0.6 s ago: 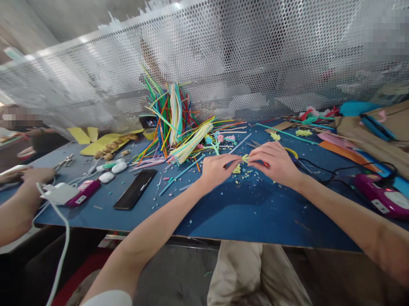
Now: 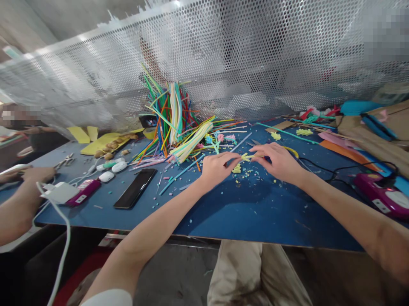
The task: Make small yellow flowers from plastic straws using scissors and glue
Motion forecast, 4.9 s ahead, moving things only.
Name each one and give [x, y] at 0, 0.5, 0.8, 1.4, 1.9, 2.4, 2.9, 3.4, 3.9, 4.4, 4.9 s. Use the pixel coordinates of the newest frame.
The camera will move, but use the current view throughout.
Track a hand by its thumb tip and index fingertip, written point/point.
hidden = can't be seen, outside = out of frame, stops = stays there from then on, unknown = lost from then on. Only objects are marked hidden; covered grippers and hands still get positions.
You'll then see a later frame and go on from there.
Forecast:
yellow straw flower with stem: [246, 157] [251, 154] [257, 149] [246, 155] [241, 147] [242, 147] [240, 148] [240, 148] [244, 153] [246, 156] [247, 156]
left hand: [241, 160]/[240, 159] [236, 156]/[237, 155] [235, 154]/[234, 153] [238, 157]/[238, 156] [232, 150]/[231, 149] [233, 151]/[233, 149] [232, 152]/[233, 150] [233, 152]/[234, 150] [235, 155]/[237, 154] [238, 158]/[240, 157] [241, 160]/[243, 157]
right hand: [255, 160]/[249, 153] [259, 155]/[255, 152] [264, 151]/[261, 150] [257, 156]/[252, 153] [241, 173]/[237, 170] [240, 173]/[241, 172] [243, 172]/[244, 174] [244, 172]/[238, 174] [250, 168]/[246, 168] [253, 159]/[250, 159] [252, 159]/[250, 159]

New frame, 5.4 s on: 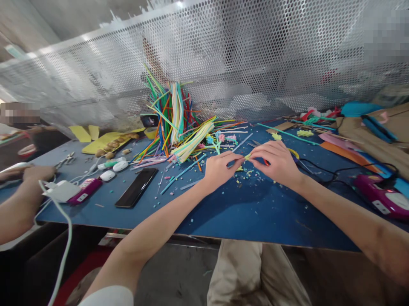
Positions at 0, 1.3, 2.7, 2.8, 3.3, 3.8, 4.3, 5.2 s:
right hand: [252, 160]/[251, 161] [258, 154]/[257, 155] [252, 160]/[253, 147] [252, 159]/[252, 147] [250, 160]/[254, 146] [261, 151]/[263, 141] [255, 159]/[252, 153] [256, 156]/[254, 157]

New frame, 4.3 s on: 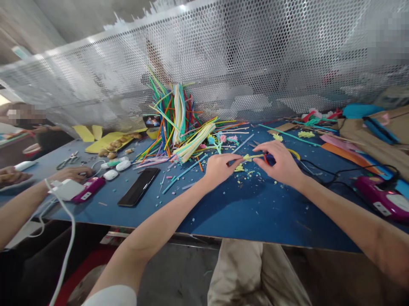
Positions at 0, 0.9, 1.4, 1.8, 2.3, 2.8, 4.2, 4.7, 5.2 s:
yellow straw flower with stem: [248, 158] [248, 157] [255, 149] [256, 147] [257, 146] [256, 146] [254, 148] stops
right hand: [256, 159]/[253, 153] [257, 157]/[255, 157] [264, 150]/[263, 152] [266, 149]/[264, 151] [267, 147]/[266, 149] [266, 147]/[264, 150] [264, 150]/[263, 152] stops

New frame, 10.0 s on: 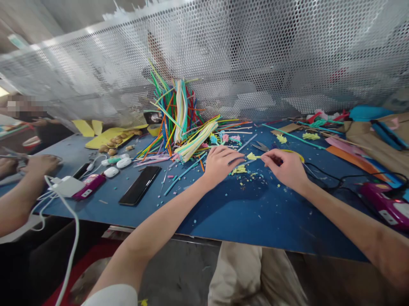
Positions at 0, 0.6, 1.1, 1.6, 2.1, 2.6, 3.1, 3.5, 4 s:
left hand: [243, 160]/[244, 156] [243, 161]/[245, 162] stops

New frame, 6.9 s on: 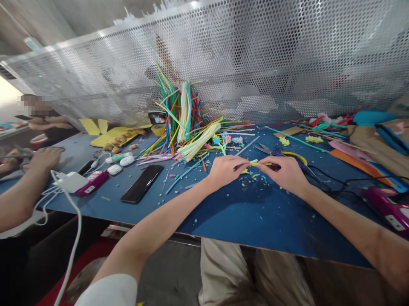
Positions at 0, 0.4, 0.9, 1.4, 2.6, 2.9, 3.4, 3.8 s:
right hand: [258, 166]/[258, 167] [259, 166]/[258, 167] [259, 167]/[257, 168] [259, 166]/[257, 167] [259, 166]/[257, 167] [259, 166]/[256, 167] [280, 149]/[278, 151] [289, 155]/[292, 148]

